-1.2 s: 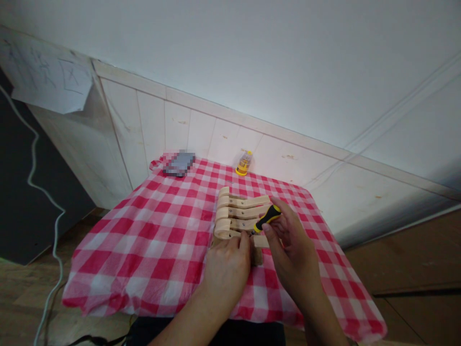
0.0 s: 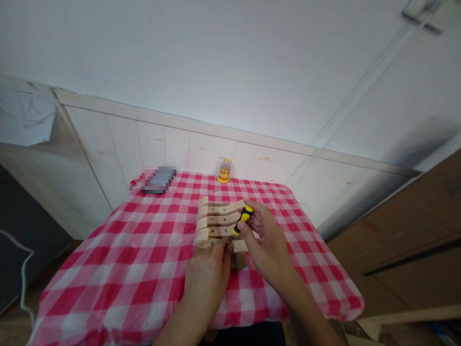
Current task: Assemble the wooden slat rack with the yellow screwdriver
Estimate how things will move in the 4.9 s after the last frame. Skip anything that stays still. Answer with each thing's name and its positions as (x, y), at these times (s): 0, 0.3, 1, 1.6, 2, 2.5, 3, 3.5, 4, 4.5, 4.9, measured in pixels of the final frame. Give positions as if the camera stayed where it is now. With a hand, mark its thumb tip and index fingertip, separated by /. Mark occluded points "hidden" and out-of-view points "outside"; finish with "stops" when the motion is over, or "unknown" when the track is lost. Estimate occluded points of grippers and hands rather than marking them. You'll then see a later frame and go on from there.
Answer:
right hand: (242, 221)/(242, 201) (239, 225)/(238, 206) (234, 223)/(233, 208) (239, 226)/(237, 208) (235, 222)/(238, 209) (240, 226)/(234, 209) (235, 224)/(239, 215) (238, 226)/(234, 213) (239, 223)/(239, 212) (239, 226)/(237, 214) (236, 224)/(235, 212)

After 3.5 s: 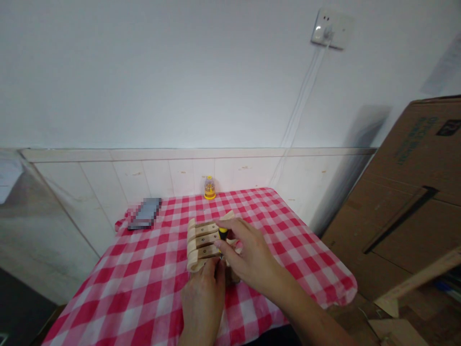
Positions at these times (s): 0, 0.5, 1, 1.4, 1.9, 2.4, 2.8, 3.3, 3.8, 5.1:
yellow and black screwdriver: (223, 238) (225, 238) (224, 238) (224, 239) (223, 242) (225, 238) (225, 238) (222, 239) (244, 228) (227, 236)
left hand: (217, 263)/(217, 264) (216, 262)/(218, 265) (215, 263)/(217, 265) (216, 263)/(218, 265) (216, 263)/(219, 263) (216, 262)/(219, 262) (216, 262)/(220, 262) (217, 262)/(220, 264) (195, 269)/(194, 263) (196, 268)/(191, 258)
right hand: (220, 240)/(214, 229) (223, 237)/(220, 227) (223, 240)/(219, 229) (221, 239)/(216, 228) (223, 244)/(216, 230) (223, 243)/(213, 225) (222, 238)/(216, 223) (224, 241)/(215, 221) (246, 226)/(247, 210) (229, 231)/(226, 214)

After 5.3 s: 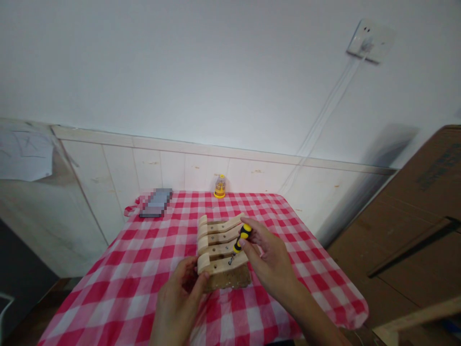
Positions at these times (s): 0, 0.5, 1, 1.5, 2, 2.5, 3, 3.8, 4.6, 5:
right hand: (243, 239)/(239, 219) (239, 240)/(237, 225) (235, 240)/(236, 223) (243, 241)/(232, 223) (239, 239)/(234, 227) (241, 243)/(230, 226) (244, 245)/(230, 226) (240, 247)/(231, 224) (240, 244)/(232, 222) (236, 240)/(233, 218)

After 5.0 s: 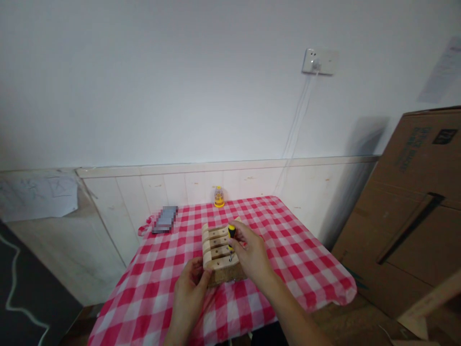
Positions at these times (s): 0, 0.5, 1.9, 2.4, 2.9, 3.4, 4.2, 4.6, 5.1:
yellow and black screwdriver: (232, 237) (231, 239) (234, 238) (233, 240) (233, 240) (261, 223) (252, 238) (255, 241) (267, 234)
wooden slat rack: (222, 252) (221, 253) (221, 251) (221, 252) (221, 253) (227, 251) (227, 250) (229, 238) (232, 239)
small metal screw: (230, 259) (231, 260) (230, 259) (230, 260) (230, 260) (226, 241) stops
left hand: (212, 264)/(208, 259) (213, 263)/(209, 260) (213, 263)/(208, 260) (213, 263)/(209, 259) (213, 263)/(209, 260) (212, 268)/(207, 261) (198, 245)/(199, 246) unknown
right hand: (232, 239)/(227, 221) (231, 240)/(225, 222) (234, 238)/(232, 223) (235, 243)/(228, 224) (235, 242)/(229, 225) (260, 218)/(263, 206) (247, 230)/(244, 228) (251, 227)/(251, 227) unknown

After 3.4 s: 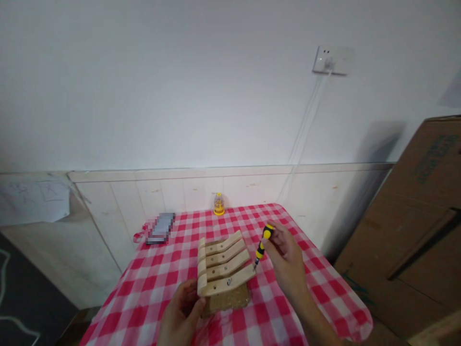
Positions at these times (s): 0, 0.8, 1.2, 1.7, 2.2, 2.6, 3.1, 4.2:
yellow and black screwdriver: (263, 244) (253, 257) (256, 261) (269, 253) (282, 246) (261, 222) (242, 215) (239, 223)
wooden slat rack: (225, 271) (224, 270) (227, 256) (231, 255) stops
small metal screw: hidden hidden hidden hidden hidden hidden (196, 230) (212, 252)
left hand: (207, 293)/(201, 282) (193, 263)/(194, 263) unknown
right hand: (263, 239)/(266, 224) (247, 248)/(244, 244) (252, 244)/(251, 243) unknown

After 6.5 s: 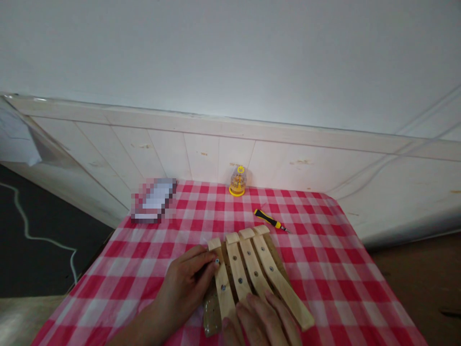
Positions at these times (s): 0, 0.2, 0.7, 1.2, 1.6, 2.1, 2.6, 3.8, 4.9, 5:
right hand: (224, 328)/(227, 322) (226, 316)/(224, 321) (229, 315)/(224, 323) (228, 318)/(224, 321) (228, 317)/(225, 319) (231, 317)/(226, 323) (228, 319)/(226, 323) stops

